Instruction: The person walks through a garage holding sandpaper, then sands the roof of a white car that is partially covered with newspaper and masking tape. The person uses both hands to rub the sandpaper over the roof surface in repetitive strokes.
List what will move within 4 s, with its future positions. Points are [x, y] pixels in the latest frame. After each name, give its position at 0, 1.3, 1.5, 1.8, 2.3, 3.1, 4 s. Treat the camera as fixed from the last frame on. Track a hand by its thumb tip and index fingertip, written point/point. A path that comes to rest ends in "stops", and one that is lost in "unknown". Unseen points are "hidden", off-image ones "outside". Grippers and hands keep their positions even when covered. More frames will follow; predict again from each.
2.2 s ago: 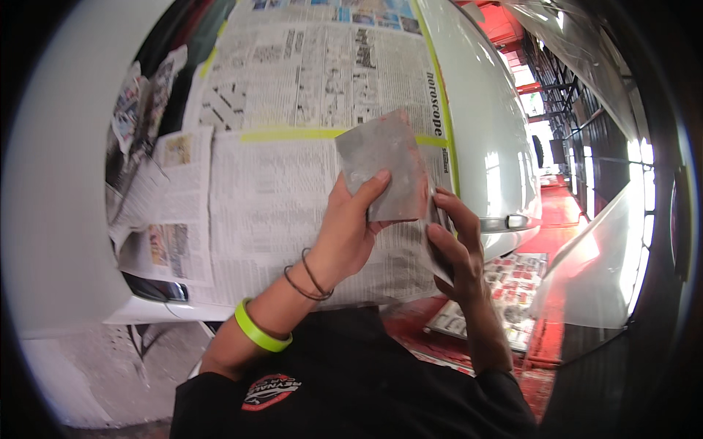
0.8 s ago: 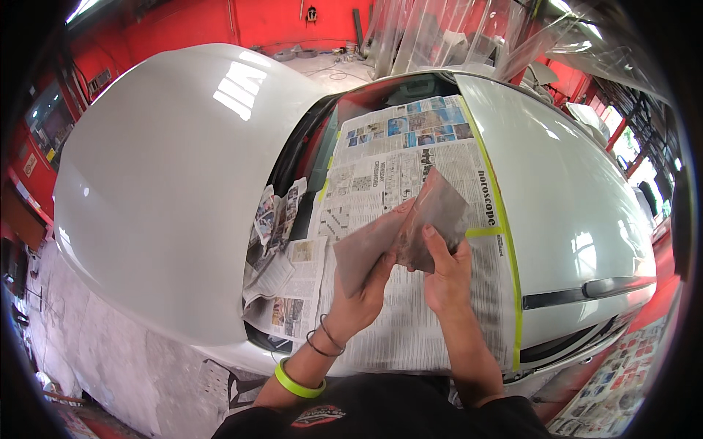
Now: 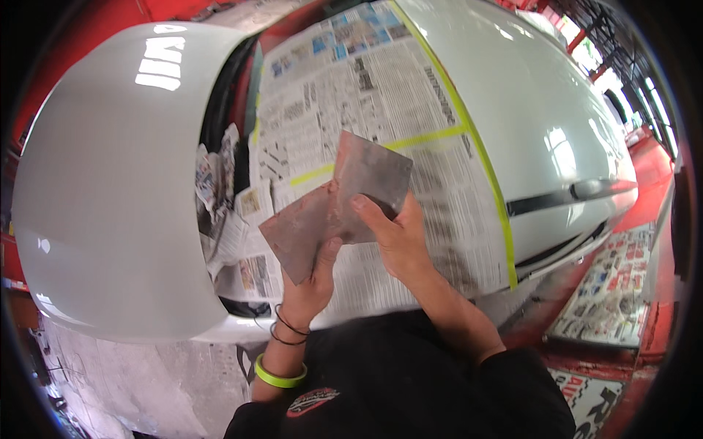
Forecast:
grey rectangular metal scraper sheet: [301, 232] [302, 241] [296, 247] [320, 248] [334, 255] [332, 298] [324, 235]
grey rectangular metal scraper sheet: [371, 184] [325, 296] [363, 229] [377, 200] [368, 215] [355, 247] [404, 189]
left hand: [335, 244]/[323, 215] [328, 278]/[318, 251] [292, 258]/[302, 241] [327, 274]/[325, 249] [354, 271]/[331, 236] [306, 324]/[350, 265] [325, 247]/[325, 232]
right hand: [360, 201]/[364, 179] [327, 299]/[320, 263] [360, 236]/[361, 212] [369, 218]/[386, 188] [357, 237]/[377, 206] [359, 262]/[353, 235] [405, 199]/[409, 177]

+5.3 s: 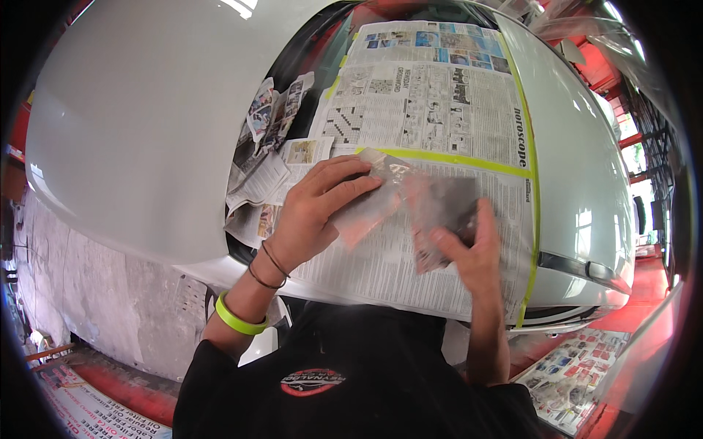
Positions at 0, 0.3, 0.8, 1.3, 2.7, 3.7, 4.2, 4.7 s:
grey rectangular metal scraper sheet: [370, 198] [367, 191] [389, 228] [389, 237] [398, 161] [467, 214] [429, 225] [401, 220]
grey rectangular metal scraper sheet: [442, 219] [426, 220] [440, 197] [434, 210] [456, 167] [489, 232] [475, 232] [438, 232]
left hand: [356, 205]/[377, 179] [365, 199]/[369, 177] [406, 240]/[401, 203] [405, 244]/[402, 212] [377, 171]/[384, 142] [462, 230]/[479, 199] [439, 240]/[460, 205] [415, 234]/[437, 208]
right hand: [435, 235]/[452, 201] [419, 237]/[439, 208] [426, 211]/[453, 199] [421, 221]/[449, 205] [456, 213]/[460, 191] [507, 215]/[503, 200] [477, 211]/[473, 211] [442, 216]/[440, 206]

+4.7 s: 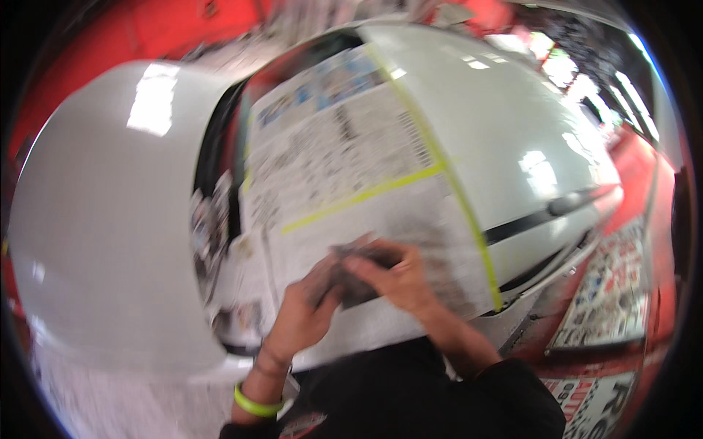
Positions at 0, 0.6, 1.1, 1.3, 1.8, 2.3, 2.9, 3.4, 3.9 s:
grey rectangular metal scraper sheet: [322, 281] [383, 243] [359, 250] [338, 268] [340, 275] [325, 280] [325, 302] [286, 287] [343, 272]
grey rectangular metal scraper sheet: [360, 274] [401, 259] [387, 265] [365, 279] [374, 272] [353, 284] [354, 276] [362, 256] [397, 243]
left hand: [341, 286]/[348, 256] [385, 269]/[384, 223] [369, 275]/[370, 225] [355, 286]/[350, 241] [355, 283]/[347, 267] [340, 296]/[330, 277] [309, 304]/[329, 279] [278, 297]/[272, 276] [343, 283]/[346, 251]
right hand: [356, 260]/[351, 251] [403, 234]/[394, 228] [383, 248]/[377, 239] [355, 268]/[349, 259] [372, 248]/[361, 244] [349, 266]/[346, 266] [362, 240]/[342, 239] [372, 223]/[345, 217] [395, 229]/[392, 211]

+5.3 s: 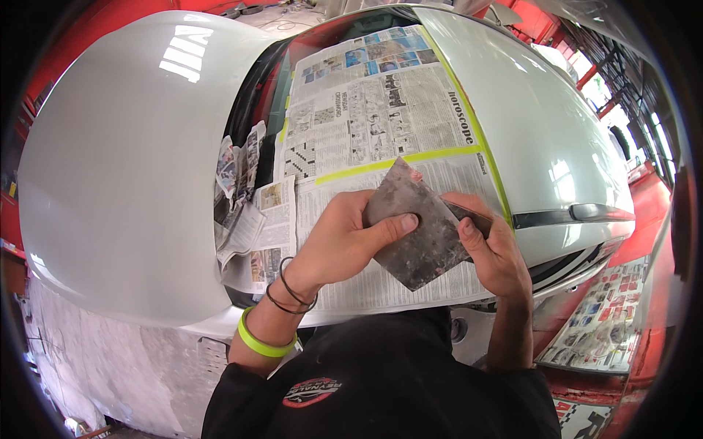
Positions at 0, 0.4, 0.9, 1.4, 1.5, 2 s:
grey rectangular metal scraper sheet: [415, 225] [392, 199] [494, 183] [528, 285] [524, 300] [490, 191]
grey rectangular metal scraper sheet: [468, 228] [430, 212] [514, 180] [511, 405] [523, 413] [522, 218]
left hand: [414, 217]/[412, 215] [365, 165]/[386, 168] [509, 165]/[508, 157] [534, 265]/[527, 263] [521, 262]/[510, 264] [459, 182]/[470, 181]
right hand: [460, 220]/[446, 198] [443, 227]/[428, 195] [521, 209]/[528, 173] [526, 404]/[523, 408] [529, 396]/[524, 398] [547, 218]/[540, 218]

